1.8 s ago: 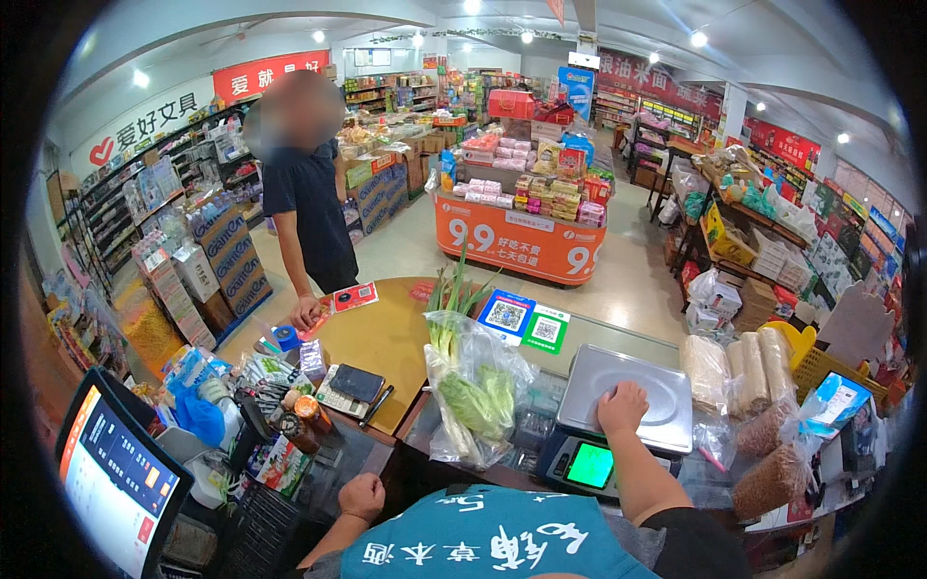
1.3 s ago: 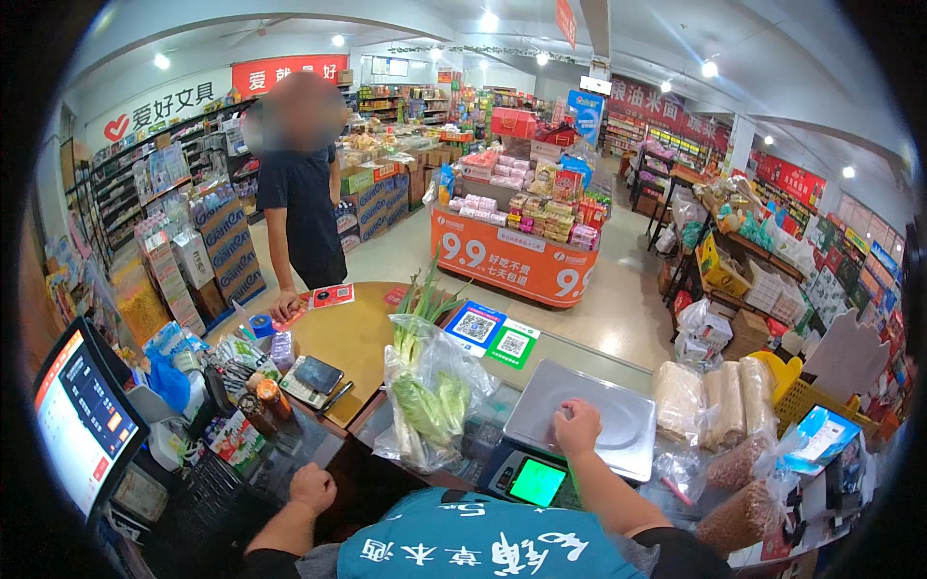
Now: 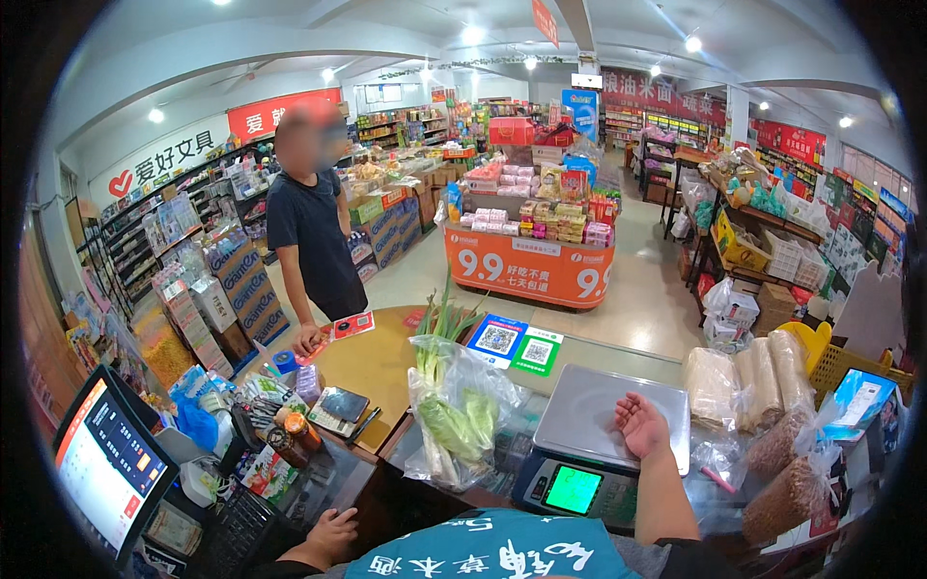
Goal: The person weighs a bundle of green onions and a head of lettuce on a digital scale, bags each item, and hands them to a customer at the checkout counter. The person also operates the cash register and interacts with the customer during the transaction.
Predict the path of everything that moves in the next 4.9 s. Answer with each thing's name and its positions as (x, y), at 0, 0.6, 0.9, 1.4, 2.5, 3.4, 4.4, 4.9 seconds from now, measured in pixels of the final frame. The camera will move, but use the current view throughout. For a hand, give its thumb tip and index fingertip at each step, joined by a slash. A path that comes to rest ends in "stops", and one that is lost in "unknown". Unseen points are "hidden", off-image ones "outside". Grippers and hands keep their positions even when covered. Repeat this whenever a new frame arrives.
right hand: (643, 399)/(630, 396) (643, 399)/(630, 396) (644, 398)/(631, 395) (643, 397)/(630, 396) (736, 234)/(728, 229) (667, 395)/(658, 388) (649, 394)/(638, 392) (648, 394)/(636, 391)

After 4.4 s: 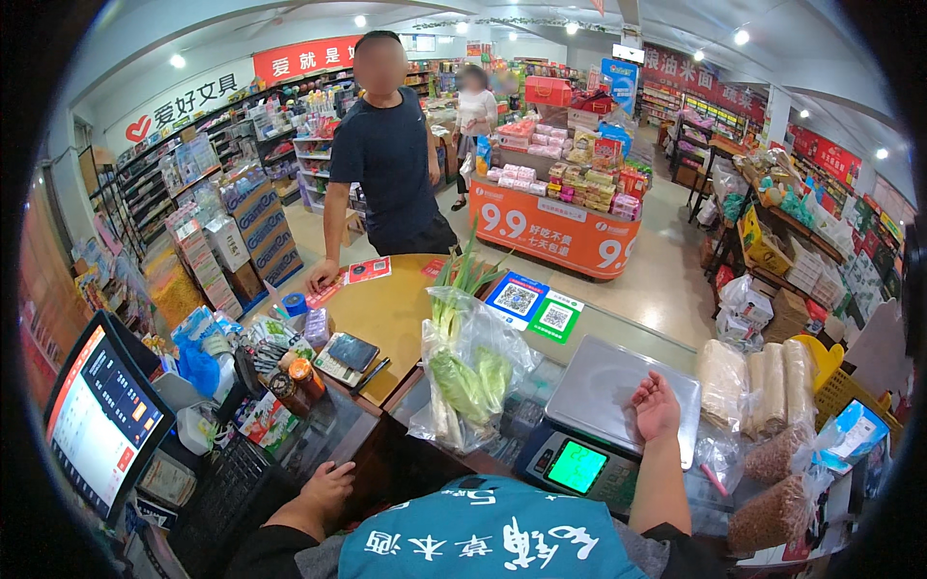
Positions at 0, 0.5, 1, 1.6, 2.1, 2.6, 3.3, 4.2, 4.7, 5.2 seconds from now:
left hand: (343, 499)/(348, 491) (341, 500)/(348, 491) (342, 496)/(348, 490) (342, 497)/(348, 489) (343, 498)/(347, 491) (342, 496)/(348, 491) (395, 510)/(390, 501) (318, 518)/(305, 498) (266, 504)/(247, 483) (275, 505)/(258, 482)
right hand: (664, 379)/(653, 374) (663, 378)/(651, 373) (664, 378)/(653, 373) (664, 379)/(653, 374) (664, 377)/(653, 372) (656, 379)/(649, 373) (600, 408)/(601, 406) (466, 487)/(459, 494) (399, 421)/(399, 421) (511, 505)/(516, 504)

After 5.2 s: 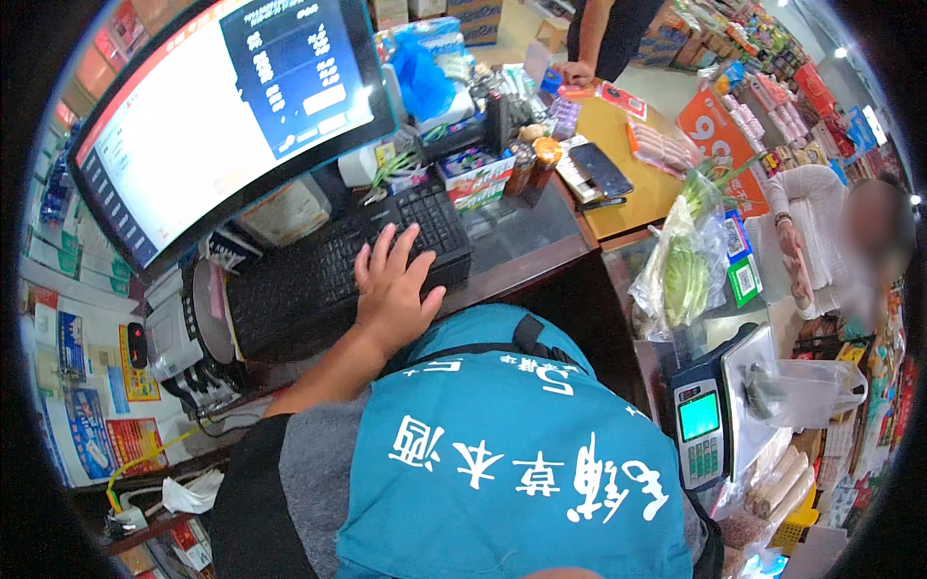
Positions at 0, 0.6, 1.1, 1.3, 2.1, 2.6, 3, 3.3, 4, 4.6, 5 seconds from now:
clear carrier bag with cucumbers: (794, 392) (794, 392) (794, 392) (794, 392) (771, 362) (757, 269) (759, 325) (744, 308) (719, 298) (543, 231) (640, 194)
left hand: (437, 290)/(432, 254) (491, 273)/(505, 222) (542, 301)/(575, 257) (551, 289)/(584, 252) (492, 284)/(490, 260) (433, 291)/(416, 259) (451, 277)/(430, 245) (444, 262)/(419, 234) (533, 295)/(532, 233) (556, 243)/(563, 253) (632, 201)/(637, 210)
right hand: (594, 394)/(594, 395) (664, 422)/(674, 413) (678, 478)/(687, 491) (710, 482)/(714, 499) (799, 330)/(803, 323) (820, 281)/(812, 267) (806, 306)/(796, 294) (808, 315)/(800, 305) (742, 293)/(737, 270) (663, 327)/(654, 312) (657, 377)/(651, 365)

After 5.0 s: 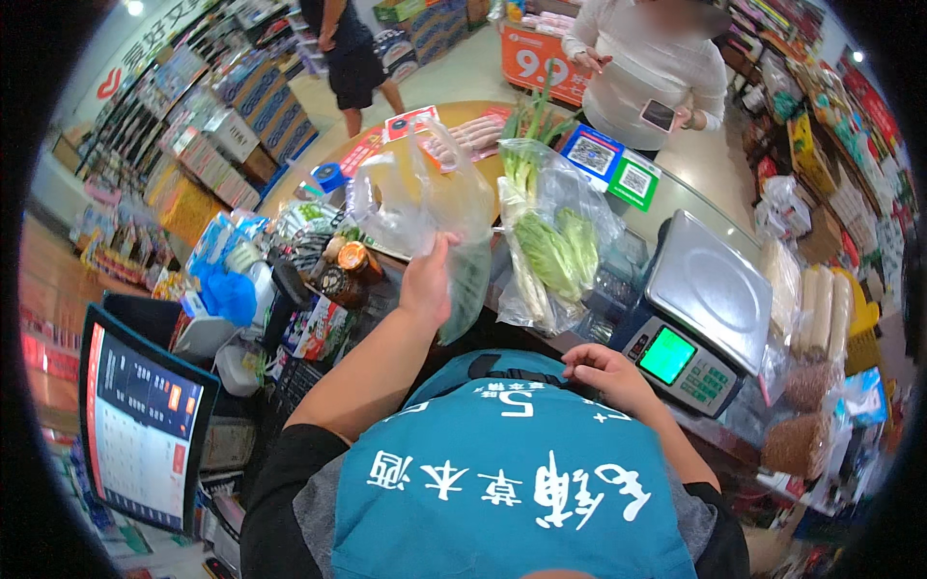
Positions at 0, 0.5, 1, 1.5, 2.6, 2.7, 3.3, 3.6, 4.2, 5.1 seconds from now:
head of lettuce in clear bag: (559, 252) (559, 252) (559, 252) (575, 243) (598, 171) (563, 163) (426, 317) (424, 297) (423, 287) hidden
clear carrier bag with cucumbers: (439, 232) (493, 210) (517, 244) (504, 241) (433, 285) (426, 293) (402, 324) (427, 314) (416, 297) (442, 338)
orange pack of sausages: (469, 136) (469, 136) (469, 136) (469, 136) (469, 136) (469, 136) (469, 136) (469, 136) (465, 151) (399, 216)
left hand: (440, 241)/(453, 243) (508, 241)/(514, 230) (499, 297)/(501, 290) (433, 306)/(429, 302) (431, 330)/(390, 265) (432, 335)/(389, 259) (392, 386)/(354, 301) (383, 384)/(354, 320) (362, 373)/(373, 359) (360, 322)/(387, 292)
right hand: (575, 373)/(566, 362) (612, 404)/(606, 396) (588, 338)/(602, 312) (547, 259)/(580, 211) (608, 167)/(584, 152) (595, 155)/(556, 136) (438, 322)/(423, 309) (407, 261)/(412, 270) (441, 176)/(446, 174) (404, 97)/(378, 126)

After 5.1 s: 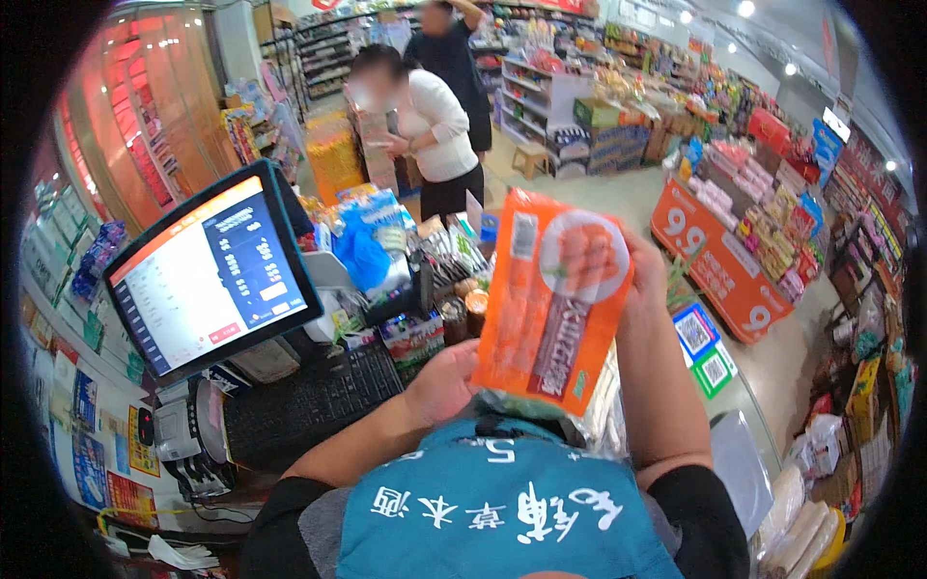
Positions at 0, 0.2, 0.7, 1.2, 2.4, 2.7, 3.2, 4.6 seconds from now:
clear carrier bag with cucumbers: (524, 407) (526, 402) (528, 392) (531, 382) (511, 383) (511, 395) (534, 400) (514, 392)
orange pack of sausages: (553, 301) (558, 326) (573, 350) (652, 359) (509, 380) (502, 399) (535, 402) (504, 388)
left hand: (482, 356)/(511, 348) (511, 371)/(527, 358) (520, 380)/(535, 368) (483, 397)/(496, 387) (459, 378)/(477, 362) (436, 360)/(455, 340) (503, 406)/(529, 379) (531, 426)/(549, 393)
right hand: (616, 222)/(590, 231) (628, 246)/(598, 249) (604, 370)/(598, 335) (660, 380)/(635, 364) (528, 425)/(526, 415) (612, 412)/(617, 407) (576, 393)/(570, 378) (546, 421)/(540, 374)

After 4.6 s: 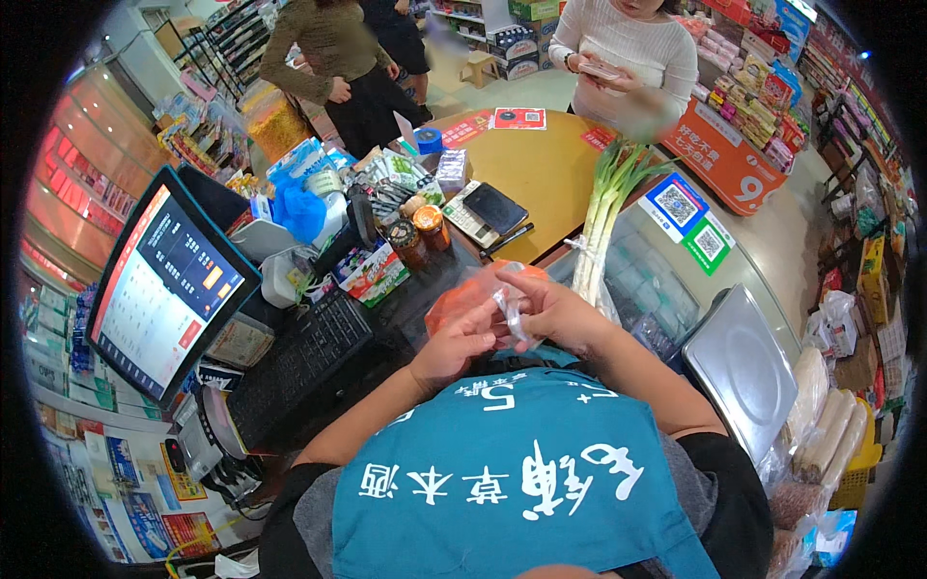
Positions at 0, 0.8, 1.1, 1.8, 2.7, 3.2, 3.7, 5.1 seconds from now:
head of lettuce in clear bag: hidden hidden (528, 313) (605, 227) (605, 181) stops
bundle of green onions: (598, 232) (598, 232) (598, 232) (610, 223) (635, 200) (636, 208) stops
clear carrier bag with cucumbers: (485, 301) (479, 300) (508, 297) (566, 234) (583, 192) (575, 191) stops
orange pack of sausages: (466, 300) (461, 300) (495, 308) (550, 241) (574, 165) (555, 196) stops
left hand: (497, 336)/(514, 295) (499, 329)/(512, 295) (480, 294)/(502, 254) (565, 174)/(573, 138) (616, 191)/(613, 169) (543, 278)/(563, 253) (487, 328)/(468, 323) (470, 333)/(447, 347)
right hand: (516, 327)/(501, 275) (519, 308)/(515, 294) (543, 288)/(547, 256) (587, 289)/(604, 277) (593, 253)/(615, 249) (697, 286)/(725, 270) (644, 291)/(652, 283) (617, 376)/(614, 373)

